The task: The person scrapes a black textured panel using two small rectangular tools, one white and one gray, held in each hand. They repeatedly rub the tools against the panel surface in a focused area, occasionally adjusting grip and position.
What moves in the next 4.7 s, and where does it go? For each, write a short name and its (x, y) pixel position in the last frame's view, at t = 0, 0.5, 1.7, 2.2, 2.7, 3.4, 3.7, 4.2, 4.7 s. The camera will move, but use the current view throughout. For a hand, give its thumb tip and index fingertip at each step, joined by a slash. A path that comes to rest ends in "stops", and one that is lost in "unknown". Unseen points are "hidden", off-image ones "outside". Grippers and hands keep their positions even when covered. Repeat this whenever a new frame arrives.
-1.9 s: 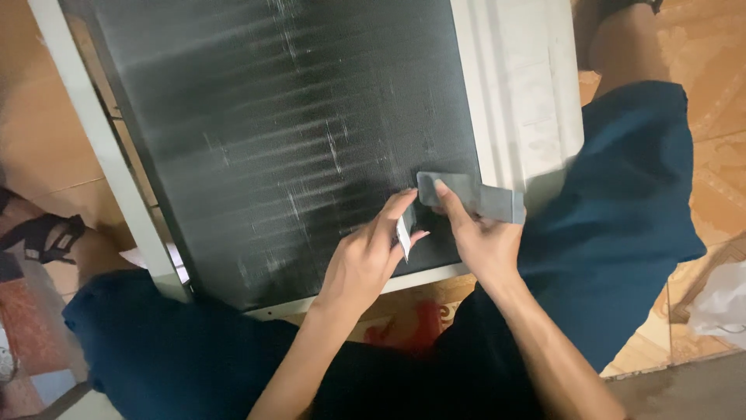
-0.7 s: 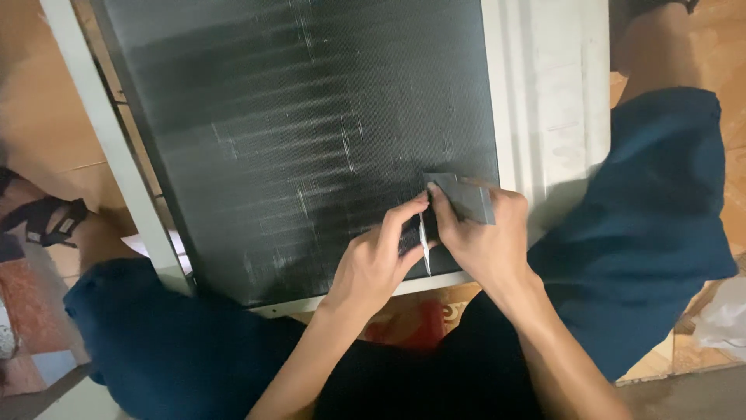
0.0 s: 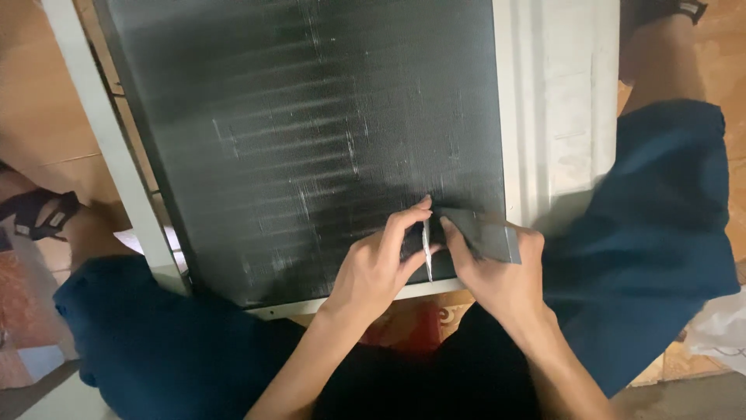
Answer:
right hand: (451, 218)/(472, 259) (453, 221)/(469, 263) (451, 229)/(472, 275) (453, 229)/(472, 275) (454, 224)/(469, 272) (455, 212)/(470, 259) (452, 204)/(464, 252) (454, 205)/(467, 249) (450, 203)/(459, 238)

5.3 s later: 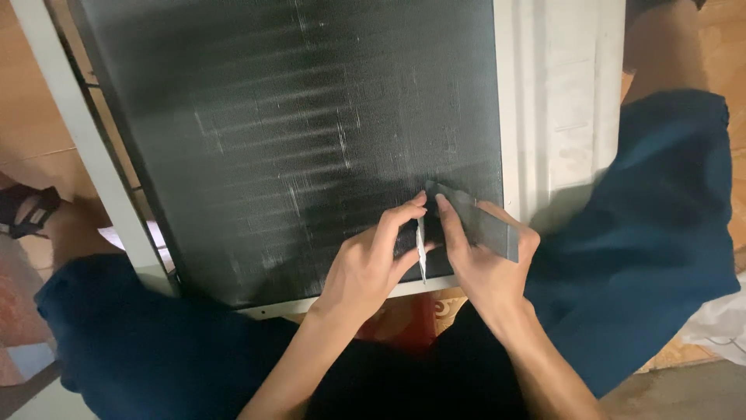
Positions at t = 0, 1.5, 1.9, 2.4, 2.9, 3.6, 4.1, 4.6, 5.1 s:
white metal plate tool: (421, 247) (417, 247) (418, 246) (405, 238) (405, 237) (416, 241) (416, 238) (427, 244) (282, 197)
gray metal plate tool: (474, 220) (478, 223) (475, 227) (474, 221) (472, 225) (475, 220) (479, 216) (517, 211) (571, 192)
left hand: (429, 245)/(421, 211) (426, 244)/(419, 210) (426, 244)/(421, 210) (421, 237)/(409, 201) (418, 232)/(410, 201) (423, 245)/(419, 207) (413, 233)/(419, 204) (432, 245)/(424, 206) (316, 201)/(288, 163)
right hand: (446, 197)/(454, 234) (445, 204)/(470, 253) (443, 204)/(457, 243) (443, 203)/(455, 239) (443, 204)/(456, 244) (442, 204)/(453, 243) (448, 205)/(447, 225) (479, 198)/(497, 179) (571, 167)/(541, 183)

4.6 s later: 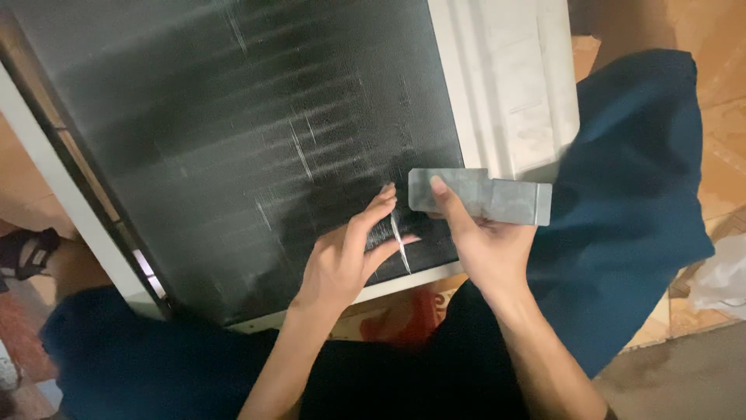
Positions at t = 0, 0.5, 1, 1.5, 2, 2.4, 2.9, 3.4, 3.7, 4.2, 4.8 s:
white metal plate tool: (399, 238) (247, 206) (413, 236) (441, 218) (437, 201) (453, 152) (466, 145) (300, 120) (270, 144) (263, 144) (282, 138)
gray metal plate tool: (480, 196) (529, 173) (441, 187) (464, 173) (457, 149) (477, 97) (491, 95) (284, 125) (324, 181) (305, 195) (292, 144)
long metal tweezers: hidden hidden outside outside outside outside outside outside outside outside (286, 175)
left hand: (406, 239)/(391, 201) (279, 207)/(250, 173) (414, 258)/(399, 242) (352, 188)/(290, 149) (366, 176)/(290, 114) (403, 191)/(368, 106) (368, 130)/(338, 54) (291, 104)/(335, 108) (289, 140)/(304, 137) (251, 135)/(298, 154) (267, 119)/(291, 111)
right hand: (442, 188)/(458, 167) (524, 148)/(502, 167) (426, 164)/(414, 191) (457, 161)/(455, 197) (454, 143)/(449, 170) (474, 86)/(457, 97) (484, 61)/(479, 91) (315, 142)/(239, 68) (371, 135)/(326, 102) outside (367, 195)/(358, 189)

